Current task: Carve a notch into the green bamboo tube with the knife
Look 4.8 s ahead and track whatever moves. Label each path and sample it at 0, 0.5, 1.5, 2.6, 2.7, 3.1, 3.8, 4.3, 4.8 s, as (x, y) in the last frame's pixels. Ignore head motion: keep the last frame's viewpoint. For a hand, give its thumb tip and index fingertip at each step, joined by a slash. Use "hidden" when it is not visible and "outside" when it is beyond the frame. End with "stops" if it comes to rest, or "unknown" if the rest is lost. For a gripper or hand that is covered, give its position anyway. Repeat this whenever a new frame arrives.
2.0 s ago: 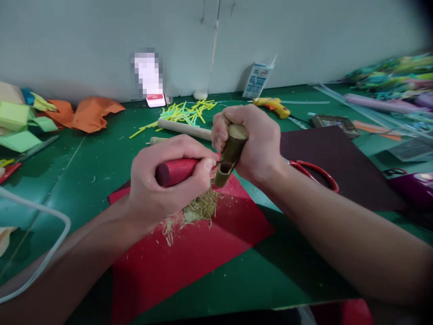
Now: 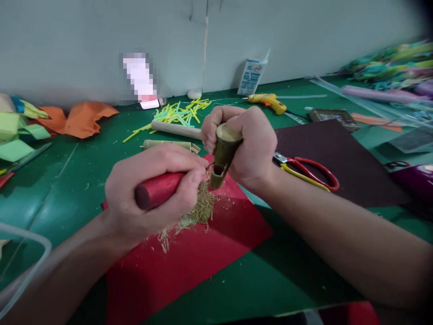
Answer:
red-handled carving knife: (169, 187) (173, 171) (166, 171) (176, 154) (175, 151) (175, 155) (173, 202) (202, 215) (211, 216)
left hand: (198, 177)/(214, 175) (194, 162)/(202, 167) (190, 159)/(199, 166) (189, 138)/(188, 152) (188, 136)/(185, 146) (187, 137)/(186, 150) (199, 195)/(211, 196) (212, 224)/(216, 218) (223, 223)/(222, 218)
right hand: (215, 130)/(218, 142) (217, 120)/(216, 143) (215, 128)/(216, 145) (214, 119)/(216, 143) (216, 117)/(216, 140) (220, 123)/(218, 143) (216, 131)/(218, 146) (221, 111)/(224, 137) (218, 120)/(223, 141)

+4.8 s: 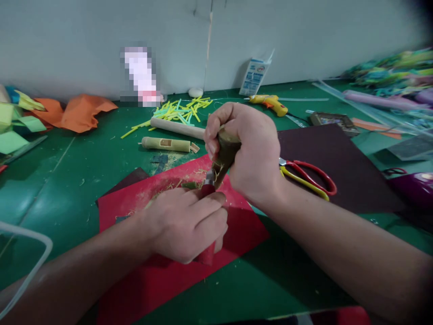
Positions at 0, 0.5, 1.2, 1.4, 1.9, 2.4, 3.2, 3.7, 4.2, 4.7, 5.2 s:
red-handled carving knife: (207, 217) (184, 211) (188, 211) (185, 214) (186, 209) (191, 211) (171, 169) (172, 168) (167, 172) (173, 179) (171, 181)
left hand: (219, 224)/(218, 219) (197, 223)/(201, 215) (205, 225)/(207, 217) (202, 217)/(209, 218) (199, 224)/(202, 221) (209, 222)/(211, 220) (185, 158)/(190, 171) (185, 149)/(189, 170) (187, 156)/(198, 175) (199, 166)/(206, 183) (209, 173)/(210, 175)
right hand: (218, 119)/(223, 141) (210, 107)/(224, 139) (219, 110)/(235, 137) (220, 108)/(235, 138) (206, 116)/(228, 144) (212, 111)/(226, 142) (212, 105)/(225, 145) (220, 106)/(230, 139) (216, 104)/(222, 142) (214, 104)/(221, 141) (219, 107)/(221, 139)

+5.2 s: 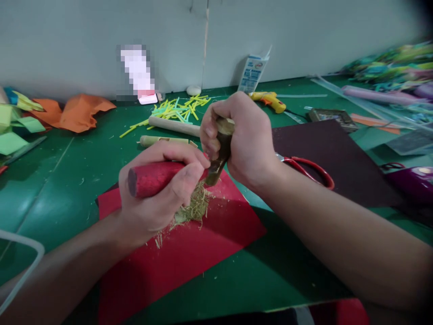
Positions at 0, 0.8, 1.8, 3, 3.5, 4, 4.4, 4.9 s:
red-handled carving knife: (166, 177) (176, 175) (179, 186) (165, 160) (172, 166) (174, 178) (176, 187) (173, 184)
left hand: (203, 169)/(205, 171) (207, 169)/(212, 171) (209, 175)/(215, 179) (190, 154)/(195, 163) (178, 164)/(182, 156) unknown
right hand: (214, 104)/(216, 135) (210, 110)/(213, 135) (210, 110)/(213, 137) (209, 109)/(214, 141) (210, 107)/(219, 144) (201, 116)/(216, 151) (193, 119)/(213, 156) (196, 122)/(216, 155)

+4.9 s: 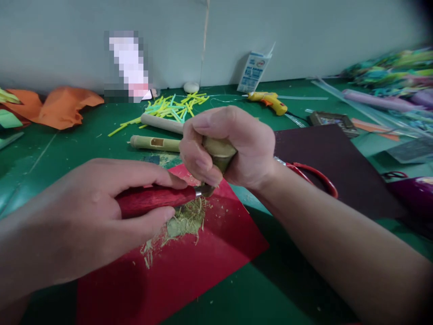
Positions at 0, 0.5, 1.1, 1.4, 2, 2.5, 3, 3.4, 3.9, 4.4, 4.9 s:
red-handled carving knife: (162, 197) (170, 199) (178, 209) (182, 206) (176, 212) (185, 216) (168, 212) (171, 211) (180, 209) (166, 206) (177, 211)
left hand: (164, 205)/(187, 187) (177, 207)/(195, 189) (188, 213)/(198, 193) (191, 203)/(199, 179) (184, 212)/(198, 191) (193, 221)/(202, 196) (175, 214)/(193, 193) (176, 212)/(194, 197) (187, 214)/(200, 195) (170, 210)/(191, 195) (181, 215)/(198, 199)
right hand: (192, 125)/(216, 169) (191, 115)/(224, 167) (200, 104)/(215, 160) (202, 108)/(216, 160) (200, 105)/(213, 159) (202, 113)/(216, 161) (203, 113)/(220, 163) (198, 113)/(218, 167) (201, 111)/(210, 160) (198, 115)/(212, 165) (196, 120)/(215, 169)

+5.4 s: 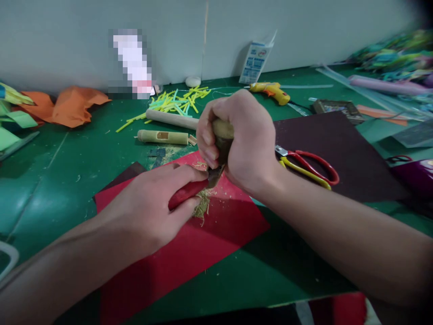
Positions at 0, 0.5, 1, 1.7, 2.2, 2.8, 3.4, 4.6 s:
red-handled carving knife: (189, 190) (176, 196) (182, 192) (187, 197) (197, 194) (187, 185) (179, 186) (185, 177)
dark green bamboo tube: (221, 150) (221, 150) (223, 147) (224, 154) (230, 148) (227, 149) (225, 151) (226, 143)
left hand: (195, 196)/(208, 180) (183, 200)/(197, 184) (185, 197)/(198, 183) (193, 204)/(206, 189) (202, 201)/(210, 181) (193, 192)/(204, 176) (186, 192)/(199, 178) (189, 184)/(204, 165)
right hand: (203, 108)/(218, 146) (207, 111)/(219, 146) (213, 108)/(210, 112) (211, 99)/(229, 130) (228, 96)/(239, 116) (226, 96)/(236, 115) (214, 94)/(227, 129) (234, 97)/(233, 93)

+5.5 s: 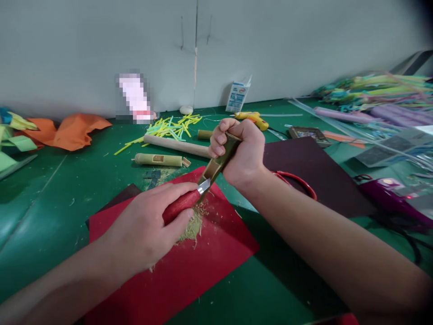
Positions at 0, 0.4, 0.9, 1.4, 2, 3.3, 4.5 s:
red-handled carving knife: (185, 201) (182, 197) (169, 191) (163, 197) (155, 202) (169, 206) (160, 217)
dark green bamboo tube: (219, 162) (221, 166) (215, 171) (214, 172) (217, 178) stops
left hand: (192, 208)/(198, 185) (185, 205)/(198, 181) (182, 193)/(180, 180) (178, 193)/(188, 196) (180, 183)/(192, 205) (195, 186)/(204, 213) (186, 192)/(194, 220)
right hand: (229, 125)/(229, 128) (225, 130)/(226, 131) (215, 138)/(212, 138) (213, 142)/(208, 143) (210, 139)/(209, 150) (213, 129)/(217, 147) (214, 141)/(214, 151)

